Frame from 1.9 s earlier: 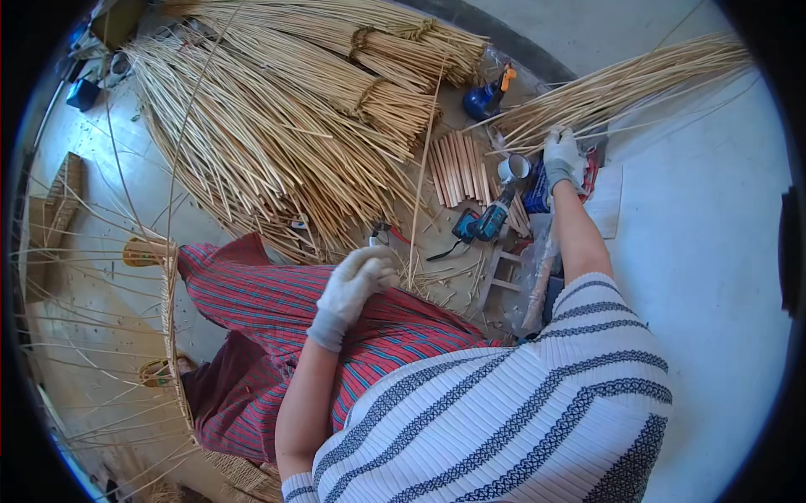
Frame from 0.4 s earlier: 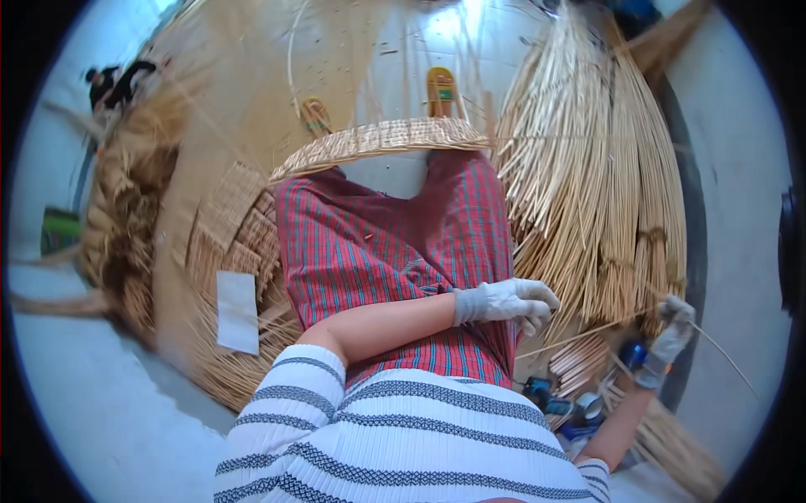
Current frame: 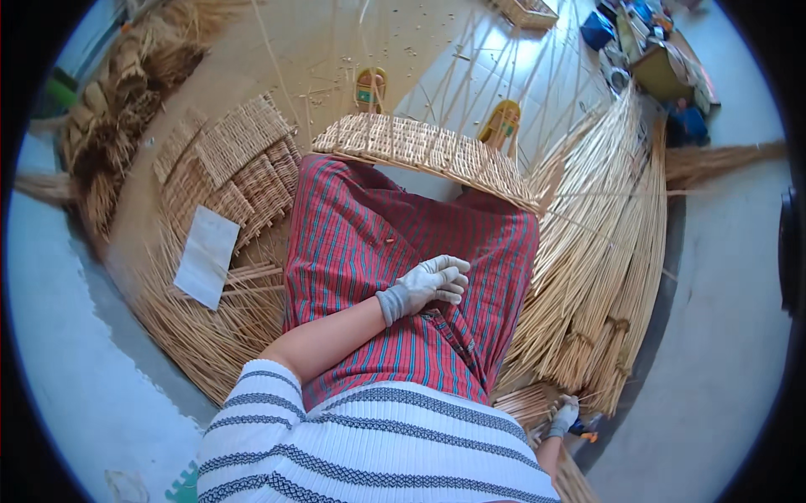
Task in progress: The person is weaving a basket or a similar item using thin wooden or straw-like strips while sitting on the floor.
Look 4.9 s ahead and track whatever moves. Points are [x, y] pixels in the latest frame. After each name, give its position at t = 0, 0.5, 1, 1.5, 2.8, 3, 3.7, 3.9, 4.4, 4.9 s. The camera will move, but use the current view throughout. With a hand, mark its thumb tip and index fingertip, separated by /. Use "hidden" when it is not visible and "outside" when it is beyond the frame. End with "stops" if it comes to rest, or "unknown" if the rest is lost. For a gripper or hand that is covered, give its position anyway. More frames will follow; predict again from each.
thin willow strip: [587, 356] [480, 237] [421, 277] [404, 275] [466, 181] [492, 187] [499, 185] [494, 185] [501, 199] hidden
left hand: [456, 265]/[465, 265] [406, 187]/[440, 188] [374, 180]/[390, 190] [360, 177]/[385, 184] [369, 155]/[376, 146] [390, 160]/[394, 156] [394, 169]/[405, 145] [387, 169]/[401, 149] [409, 151]/[435, 136] [354, 124]/[388, 87]
right hand: [578, 394]/[565, 396] [558, 299]/[540, 295] [385, 247]/[367, 227] [366, 241]/[355, 218] [435, 171]/[426, 171] [477, 158]/[479, 160] [425, 176]/[441, 141] [411, 181]/[424, 136] [415, 182]/[433, 141] [389, 170]/[401, 154]

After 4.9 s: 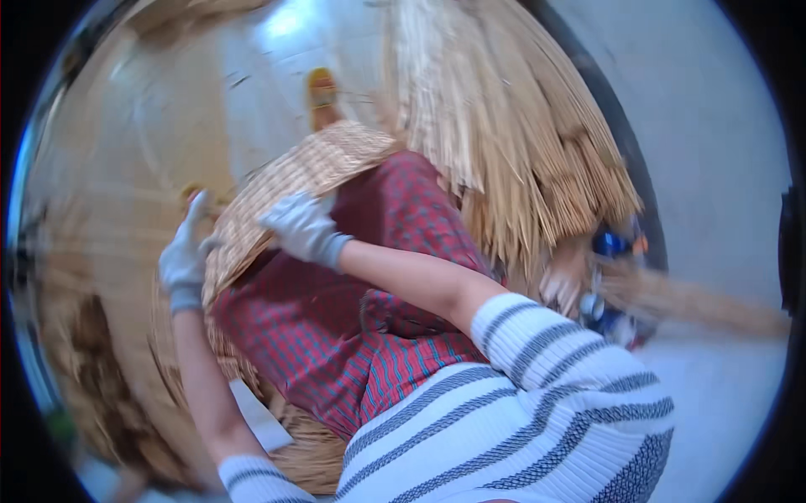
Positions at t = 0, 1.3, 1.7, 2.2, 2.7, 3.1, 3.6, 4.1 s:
left hand: [214, 243]/[200, 194] [178, 244]/[170, 190] [203, 237]/[189, 184] [426, 280]/[434, 263] [425, 270]/[434, 259] stops
right hand: [270, 242]/[264, 222] [506, 257]/[520, 255] [502, 256]/[497, 259] [449, 241]/[453, 239] [492, 254]/[494, 256] [501, 250]/[504, 252] [515, 239]/[517, 237] [502, 243]/[509, 248]

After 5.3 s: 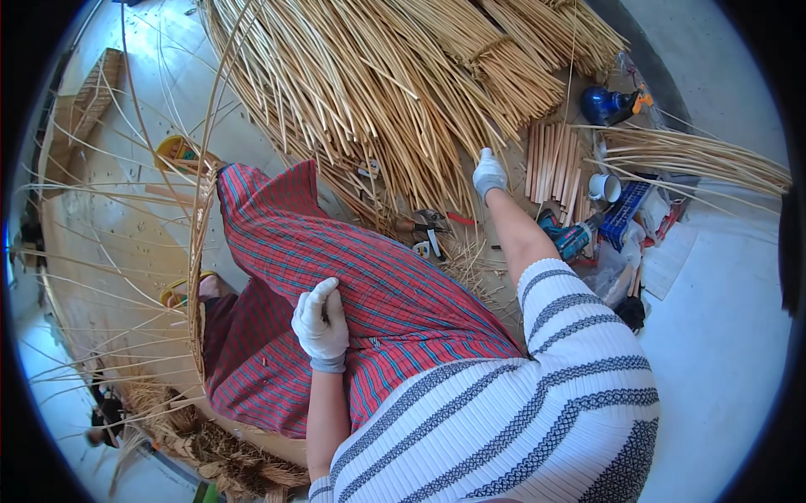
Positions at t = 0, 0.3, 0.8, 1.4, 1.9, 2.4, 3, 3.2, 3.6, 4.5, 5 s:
partly woven wicker basket: [198, 270] [198, 270] [198, 270] [198, 270] [198, 270] [198, 270] [198, 270] [198, 270] [198, 270] [207, 292] [198, 306]
small bunch of willow strips: hidden hidden hidden [472, 117] [330, 199] [250, 328] [209, 487] [242, 433] [260, 457] [242, 453] [242, 453]
long willow strip: hidden hidden hidden hidden hidden hidden hidden hidden [260, 340] [293, 314] [289, 329]
left hand: [334, 290]/[333, 278] [333, 291]/[332, 279] [332, 291]/[332, 281] [332, 293]/[331, 282] [277, 234]/[301, 224] [278, 378]/[292, 376] [259, 479]/[265, 463] [270, 406]/[266, 401] [301, 403]/[292, 392] [223, 325]/[236, 318] [213, 354]/[198, 360]
right hand: [485, 165]/[483, 155] [480, 170]/[483, 165] [478, 160]/[484, 150] [501, 146]/[502, 153] [308, 213]/[302, 221] [283, 319]/[289, 326] [228, 495]/[228, 478] [268, 405]/[282, 396] [202, 278]/[222, 289] [316, 314]/[298, 308] [318, 328]/[291, 332]

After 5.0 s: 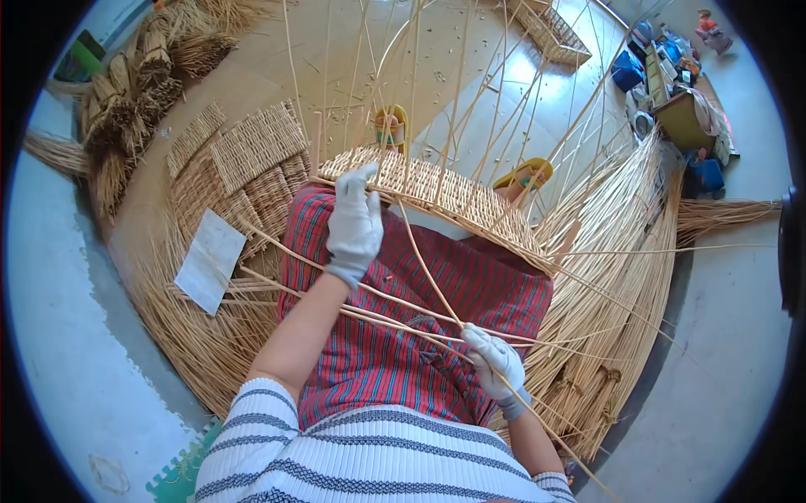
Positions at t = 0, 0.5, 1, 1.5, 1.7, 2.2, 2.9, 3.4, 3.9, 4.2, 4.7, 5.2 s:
partly woven wicker basket: [438, 192] [433, 193] [429, 190] [422, 187] [426, 189] [435, 198] [440, 201] [435, 195] [435, 196] [433, 193] [432, 195] [425, 193]
long willow strip: [460, 324] [493, 260] [515, 209] [464, 134] [549, 146] [501, 268] hidden hidden hidden hidden hidden hidden
long willow strip: hidden hidden hidden hidden hidden hidden [445, 263] [504, 326] [505, 329] [491, 318] [543, 248] [526, 129]
left hand: [382, 196]/[377, 173] [383, 210]/[374, 163] [435, 216]/[439, 211] [444, 211]/[437, 209] [465, 217]/[445, 203] [468, 209]/[440, 216] [417, 268]/[423, 261] [405, 215]/[399, 176] [399, 216]/[398, 179] [399, 214]/[397, 177] [408, 215]/[407, 180] [457, 228]/[469, 212]
right hand: [469, 353]/[466, 332] [526, 274]/[511, 270] [536, 205]/[544, 195] [440, 133]/[479, 66] [496, 157]/[507, 109] [497, 267]/[522, 240] [461, 301]/[453, 280] [491, 306]/[477, 293] [487, 307]/[476, 295] [464, 300]/[458, 290] [533, 240]/[537, 234] [507, 160]/[532, 119]

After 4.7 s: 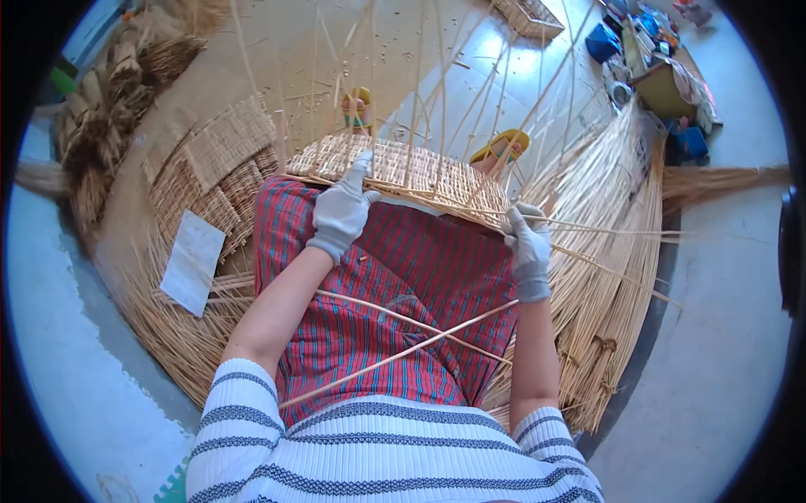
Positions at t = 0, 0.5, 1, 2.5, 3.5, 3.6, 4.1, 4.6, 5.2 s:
partly woven wicker basket: [403, 172] [397, 171] [390, 169] [410, 181] [417, 184] [412, 182] [409, 180] [411, 178] [402, 178]
long willow strip: [523, 218] [495, 98] hidden hidden hidden hidden hidden hidden hidden
left hand: [381, 195]/[377, 160] [432, 204]/[444, 187] [452, 211]/[472, 194] [431, 227]/[444, 213] [432, 219]/[442, 215] [432, 218]/[442, 215] [434, 218]/[444, 217] [436, 217]/[443, 217] [440, 216]/[443, 215]
right hand: [512, 211]/[515, 205] [478, 131]/[500, 88] [491, 129]/[472, 136] [498, 259]/[485, 261] [533, 275]/[547, 271] [529, 273]/[541, 274] [530, 269]/[538, 268] [526, 280]/[530, 285] [558, 216]/[555, 200]

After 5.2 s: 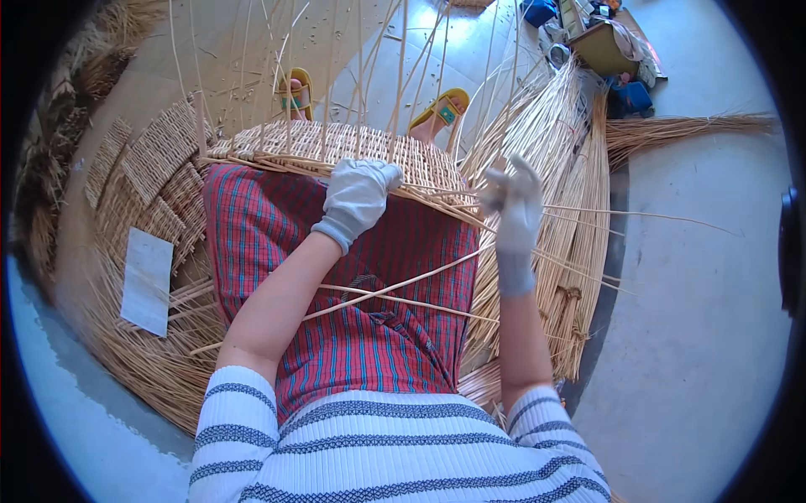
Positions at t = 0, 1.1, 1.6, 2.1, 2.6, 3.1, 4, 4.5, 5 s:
partly woven wicker basket: [346, 151] [353, 152] [348, 150] [353, 152] [362, 155] [364, 155] [362, 156] [386, 159] [398, 162]
left hand: [390, 185]/[392, 183] [418, 195]/[416, 191] [420, 209]/[431, 182] [442, 208]/[454, 198] [433, 209]/[443, 201] [440, 215]/[449, 183] [443, 212]/[445, 193] [478, 200]/[468, 200] [451, 216]/[463, 200]
right hand: [511, 169]/[506, 154] [524, 202]/[558, 187] [442, 73]/[436, 75] [441, 72]/[438, 75] [499, 233]/[509, 225] [497, 179]/[504, 161] [459, 216]/[476, 212] [472, 221]/[472, 212] [461, 202]/[488, 150]

